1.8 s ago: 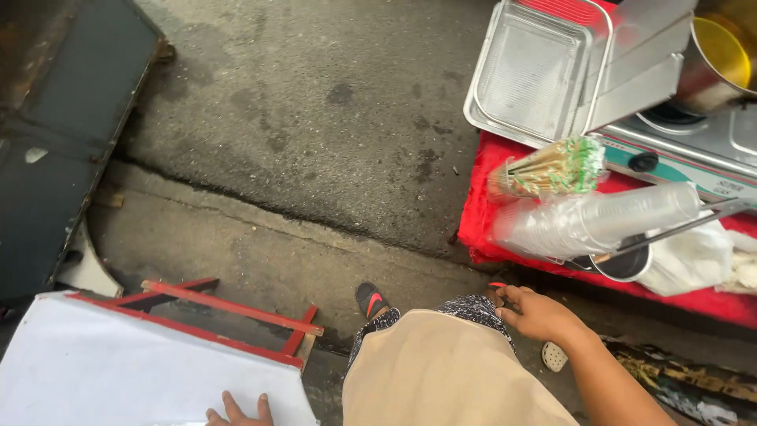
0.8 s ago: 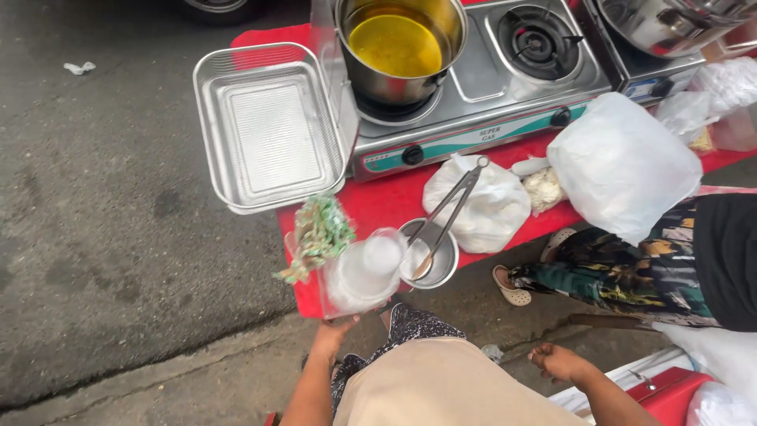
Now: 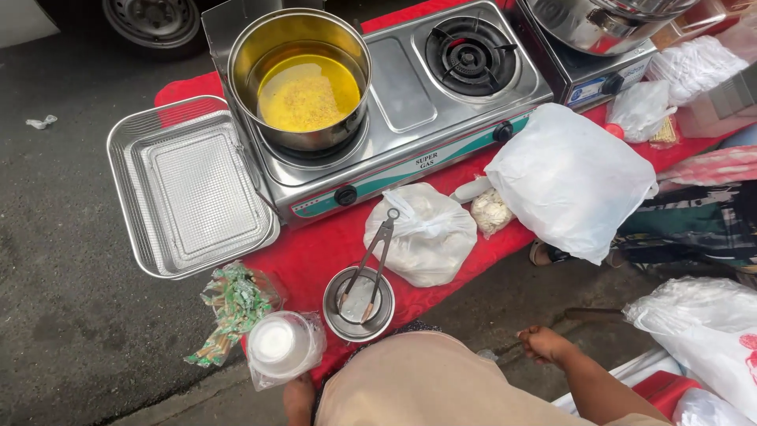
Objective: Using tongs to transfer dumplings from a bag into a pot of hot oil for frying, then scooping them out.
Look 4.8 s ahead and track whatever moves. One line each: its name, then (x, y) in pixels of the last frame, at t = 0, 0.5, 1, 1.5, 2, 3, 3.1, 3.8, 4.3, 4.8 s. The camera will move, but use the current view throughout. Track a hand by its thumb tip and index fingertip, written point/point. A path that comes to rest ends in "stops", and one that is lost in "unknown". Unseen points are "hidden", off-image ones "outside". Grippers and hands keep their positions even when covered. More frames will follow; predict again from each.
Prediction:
white plastic tongs: (472, 189) (472, 189) (472, 189) (472, 189) (472, 189) (486, 186) (483, 185) (487, 182) (532, 154) (526, 168)
left hand: (305, 368)/(306, 379) (300, 385)/(284, 401) unknown
right hand: (518, 332)/(518, 337) (501, 306)/(501, 312) (478, 289)/(482, 293) (469, 296)/(473, 297) (456, 243)/(464, 244) (522, 191)/(506, 166) (519, 187)/(502, 168) (517, 183)/(499, 173) (553, 181)/(550, 158) (563, 145)/(532, 148)

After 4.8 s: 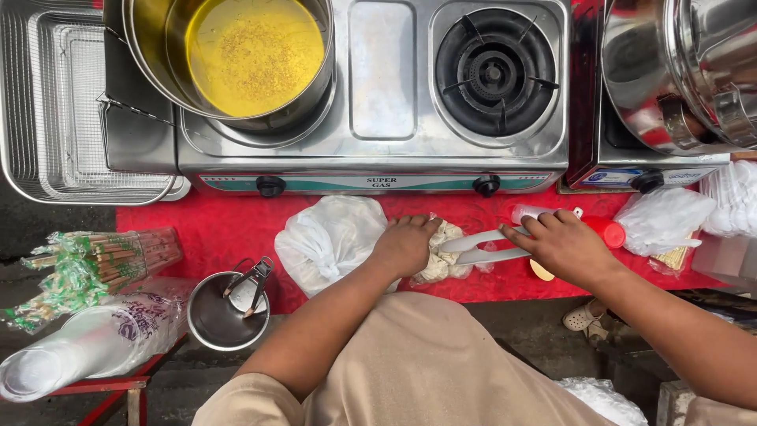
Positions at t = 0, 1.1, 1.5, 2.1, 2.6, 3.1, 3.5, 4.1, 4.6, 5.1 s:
white plastic tongs: (487, 246) outside outside (492, 249) (465, 251) (454, 249) (494, 206) outside (465, 235) (449, 241)
small clear plastic dumpling bag: (444, 254) (448, 256) (446, 256) (430, 237) (431, 237) (427, 238) (431, 235) (432, 231) (420, 234) (421, 236)
pale dumpling: (447, 243) outside (307, 21) stops
pale dumpling: hidden hidden hidden hidden hidden (425, 232) (451, 177) outside (271, 5) (271, 5)
left hand: (419, 248)/(439, 220) (431, 242)/(437, 234) (418, 232)/(428, 229) (399, 221)/(404, 214) (405, 219)/(416, 203) (402, 218)/(412, 212) (403, 228)/(411, 214) (398, 229)/(407, 217) (393, 217)/(400, 217) (400, 216)/(410, 209)
right hand: (541, 241)/(506, 228) outside outside (517, 276)/(523, 236) (492, 277)/(497, 240) (480, 274)/(486, 238) (522, 243)/(517, 200) (362, 11)/outside (504, 258)/(503, 212) (484, 269)/(484, 232)

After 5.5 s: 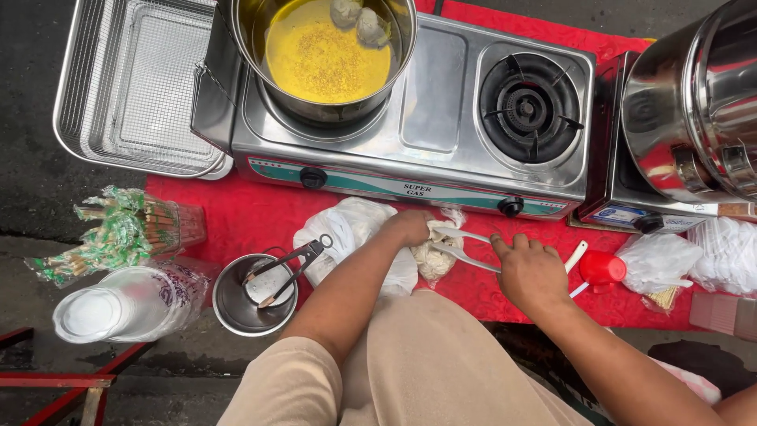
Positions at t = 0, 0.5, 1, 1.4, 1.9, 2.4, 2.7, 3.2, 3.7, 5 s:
white plastic tongs: (468, 248) (480, 248) (437, 57) (425, 6) (508, 247) (477, 255) (481, 248) (483, 248) (480, 250) (511, 221)
pale dumpling: hidden (441, 237) (386, 40) (368, 8) stops
pale dumpling: hidden hidden hidden hidden hidden hidden hidden hidden (446, 239) (342, 38)
left hand: (425, 232)/(435, 228) (427, 231)/(423, 231) (422, 233)/(422, 236) (428, 234)/(423, 226) (431, 228)/(422, 232) (440, 240)/(435, 240) (433, 236)/(429, 234) (429, 233)/(430, 233) (427, 220)/(430, 226) (425, 231)/(424, 234)
right hand: (503, 273)/(500, 243) (509, 272)/(511, 242) (473, 100)/(485, 42) (472, 41)/outside (533, 276)/(541, 238) (500, 283)/(507, 252) (508, 283)/(512, 247) (514, 278)/(515, 243) (511, 276)/(508, 244) (550, 244)/(545, 197)

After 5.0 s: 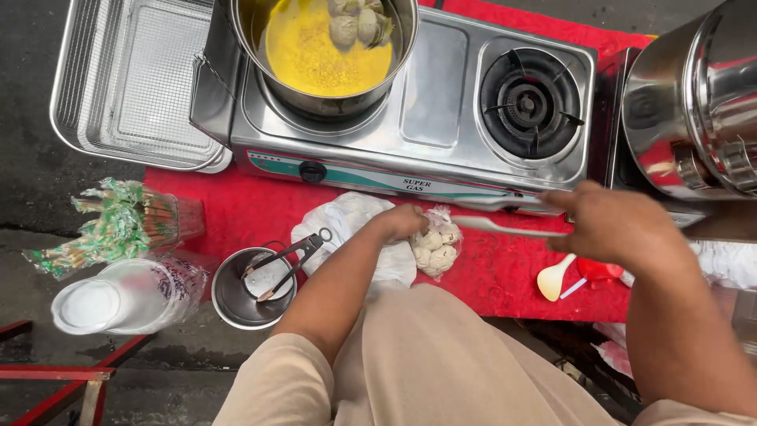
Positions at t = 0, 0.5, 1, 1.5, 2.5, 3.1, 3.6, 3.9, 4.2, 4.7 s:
white plastic tongs: (509, 217) (487, 258) (484, 255) (492, 123) (493, 126) (485, 251) (472, 251) (473, 249) (492, 268) (496, 263)
pale dumpling: hidden hidden (446, 251) (430, 98) (333, 64) stops
left hand: (424, 226)/(422, 230) (438, 231)/(435, 236) (429, 225)/(428, 231) (428, 224)/(421, 228) (431, 241)/(423, 236) (432, 222)/(426, 211) (425, 246)/(433, 215) (429, 255)/(435, 208) (434, 252)/(429, 204) (433, 244)/(424, 204)
right hand: (548, 240)/(543, 193) (517, 281)/(514, 247) (516, 276)/(510, 246) (521, 171)/(514, 121) (508, 182)/(526, 132) (511, 283)/(516, 249) (510, 275)/(501, 241) (504, 273)/(501, 243) (499, 285)/(494, 264) (501, 279)/(495, 257)

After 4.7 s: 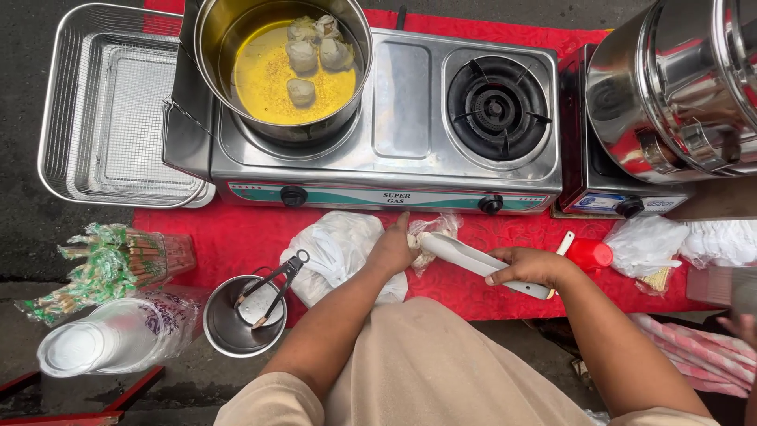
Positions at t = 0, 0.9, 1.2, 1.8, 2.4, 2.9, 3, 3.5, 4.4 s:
white plastic tongs: (483, 265) (489, 259) (451, 143) (444, 124) (457, 256) (460, 257) (458, 258) (486, 197) (419, 106)
pale dumpling: (426, 243) (438, 237) (400, 94) (323, 79) stops
pale dumpling: hidden hidden hidden hidden (417, 244) (422, 249) (422, 251) (440, 178) (275, 88)
left hand: (418, 252)/(406, 215) (412, 255)/(412, 224) (414, 261)/(414, 225) (402, 252)/(406, 225) (407, 253)/(410, 229) (407, 244)/(417, 233) (407, 244)/(418, 233) (403, 251)/(404, 225) (402, 257)/(404, 238)
right hand: (489, 280)/(482, 259) (510, 279)/(484, 264) (464, 181)/(450, 146) (466, 179)/(477, 130) (487, 286)/(483, 250) (490, 287)/(485, 249) (488, 288)/(481, 250) (505, 232)/(495, 196) (443, 156)/(458, 103)

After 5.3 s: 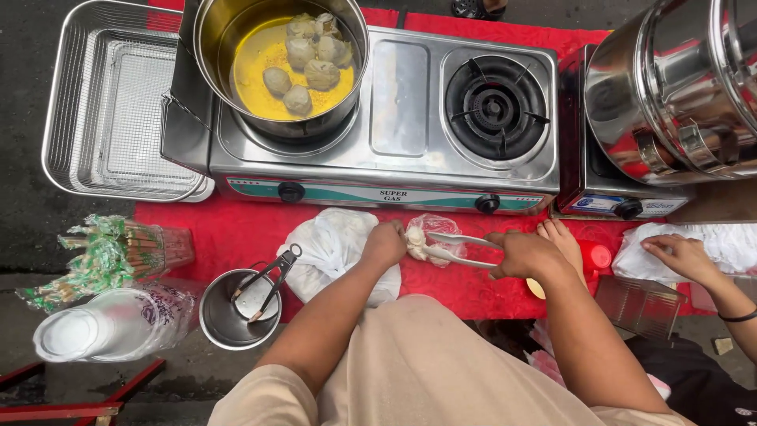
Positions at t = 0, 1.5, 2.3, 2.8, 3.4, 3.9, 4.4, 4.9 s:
white plastic tongs: (461, 248) (361, 83) (469, 242) (454, 239) (460, 241) (468, 247) (425, 126) (315, 59)
small clear plastic dumpling bag: (433, 239) (430, 241) (433, 239) (430, 235) (416, 237) (419, 244) stops
pale dumpling: (416, 240) (321, 57) (294, 82) stops
pale dumpling: hidden hidden (420, 249) (420, 249) (415, 240) (422, 238) (371, 99) (255, 44)
left hand: (402, 237)/(401, 238) (405, 250)/(407, 245) (406, 249)/(403, 232) (405, 239)/(404, 227) (399, 244)/(408, 232) (395, 236)/(398, 231) (417, 246)/(411, 234) (407, 247)/(404, 235)
right hand: (494, 274)/(491, 243) (395, 123)/(400, 77) (499, 263)/(497, 234) (491, 259)/(476, 226) (501, 264)/(483, 227) (488, 266)/(474, 239) (451, 167)/(449, 119) (357, 100)/(354, 45)

